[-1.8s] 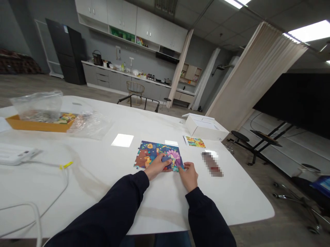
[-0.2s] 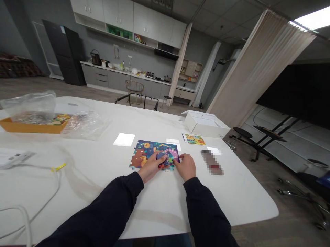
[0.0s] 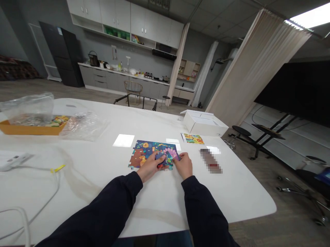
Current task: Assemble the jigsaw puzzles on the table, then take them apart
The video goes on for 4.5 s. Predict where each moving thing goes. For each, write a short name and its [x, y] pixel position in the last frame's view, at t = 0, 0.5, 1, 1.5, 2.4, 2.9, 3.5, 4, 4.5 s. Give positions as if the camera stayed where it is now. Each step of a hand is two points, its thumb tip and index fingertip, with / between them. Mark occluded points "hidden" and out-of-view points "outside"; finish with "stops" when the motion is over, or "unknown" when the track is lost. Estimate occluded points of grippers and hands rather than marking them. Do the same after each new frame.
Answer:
stack of blue puzzle pieces: [161, 158] [159, 155] [159, 155] [159, 156] [159, 154] [157, 153] [157, 154] [153, 150] [154, 150]
left hand: [167, 156]/[164, 153] [164, 152]/[161, 150] [163, 152]/[160, 151] [164, 152]/[160, 152] [164, 151]/[162, 149] [162, 150]/[158, 150] [161, 149]/[160, 149] [158, 147]/[155, 144] [159, 147]/[155, 144]
right hand: [175, 158]/[179, 156] [173, 151]/[170, 151] [171, 151]/[176, 150] [174, 148]/[176, 148] [167, 148]/[164, 149] [170, 145]/[170, 146] [174, 142]/[176, 145] [164, 145]/[169, 147] [163, 144]/[166, 147]

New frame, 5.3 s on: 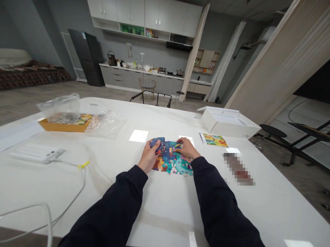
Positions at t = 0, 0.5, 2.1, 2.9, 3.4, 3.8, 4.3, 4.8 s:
stack of blue puzzle pieces: [157, 145] [162, 148] [169, 151] [170, 149] [170, 150] [170, 150] [165, 146] [163, 145]
left hand: [161, 140]/[158, 141] [168, 146]/[163, 145] [174, 150]/[171, 148] [177, 149]/[173, 149] [177, 150]/[173, 149] [177, 150]/[173, 149] [171, 144]/[167, 142] [169, 142]/[167, 140]
right hand: [175, 150]/[178, 143] [177, 148]/[177, 147] [176, 146]/[174, 144] [176, 145]/[174, 145] [177, 145]/[175, 146] [179, 143]/[178, 143] [176, 146]/[176, 145] [171, 137]/[170, 137]

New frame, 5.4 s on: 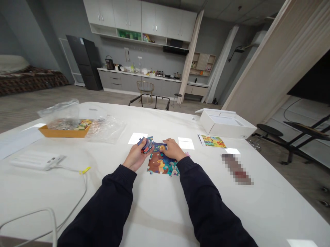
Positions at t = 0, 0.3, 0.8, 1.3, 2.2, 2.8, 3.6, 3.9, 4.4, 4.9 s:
stack of blue puzzle pieces: [147, 145] [147, 146] [151, 146] [144, 143] [151, 146] [151, 144] [132, 138] stops
left hand: [146, 139]/[147, 141] [147, 140]/[148, 143] [153, 142]/[152, 142] [144, 138]/[144, 139] [151, 139]/[156, 142] [152, 140]/[152, 142] [133, 133]/[131, 137] [127, 134]/[128, 134] [152, 154]/[154, 148] [153, 156]/[156, 151]
right hand: [162, 149]/[163, 142] [162, 148]/[163, 142] [161, 138]/[159, 136] [158, 148]/[157, 142] [156, 138]/[153, 136] [181, 145]/[182, 136] [198, 149]/[196, 146] [197, 150]/[196, 147] [194, 153]/[193, 147] [186, 161]/[188, 150]

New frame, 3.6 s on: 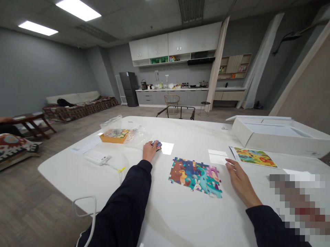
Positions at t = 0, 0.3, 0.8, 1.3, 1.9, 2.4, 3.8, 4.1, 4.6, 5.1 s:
left hand: [158, 142]/[156, 145] [153, 142]/[153, 142] [174, 163]/[177, 157] [175, 165]/[178, 161] [175, 166]/[178, 161] [174, 166]/[179, 156] [174, 169]/[180, 168] [173, 168]/[179, 164] [174, 173]/[179, 167] [173, 174]/[179, 165]
right hand: [228, 164]/[225, 160] [226, 165]/[225, 162] [223, 168]/[222, 161] [213, 177]/[215, 164] [212, 181]/[214, 165] [214, 181]/[213, 162] [213, 176]/[213, 177] [213, 174]/[212, 175] [209, 177]/[211, 178] [211, 175]/[213, 179]

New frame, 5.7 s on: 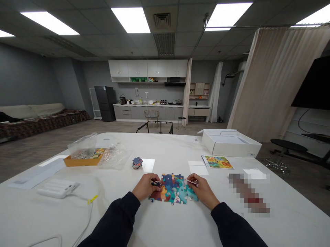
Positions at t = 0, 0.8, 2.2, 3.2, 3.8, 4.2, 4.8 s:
bunch of multicolored puzzle pieces: [156, 183] [155, 181] [168, 182] [167, 185] [161, 177] [166, 182] [163, 179]
pink puzzle pieces: [192, 182] [193, 181] [181, 181] hidden hidden hidden hidden
left hand: [159, 189]/[160, 186] [158, 188]/[158, 182] [177, 183]/[170, 182] [174, 183]/[170, 181] [167, 175]/[164, 175] [172, 181]/[169, 180] [167, 175]/[165, 175]
right hand: [189, 182]/[188, 182] [189, 181]/[189, 181] [179, 180]/[179, 183] [193, 200]/[192, 188] [183, 204]/[181, 189] [184, 190]/[183, 193] [175, 187]/[173, 174]

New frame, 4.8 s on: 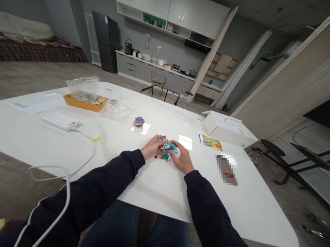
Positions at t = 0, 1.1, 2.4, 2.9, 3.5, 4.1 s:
left hand: [168, 139]/[164, 139] [170, 145]/[167, 144] [172, 148]/[169, 144] [166, 137]/[162, 135] [165, 139]/[162, 137] [167, 142]/[163, 138]
right hand: [171, 150]/[172, 140] [177, 145]/[178, 144] [175, 141]/[179, 144] [171, 142]/[170, 138] stops

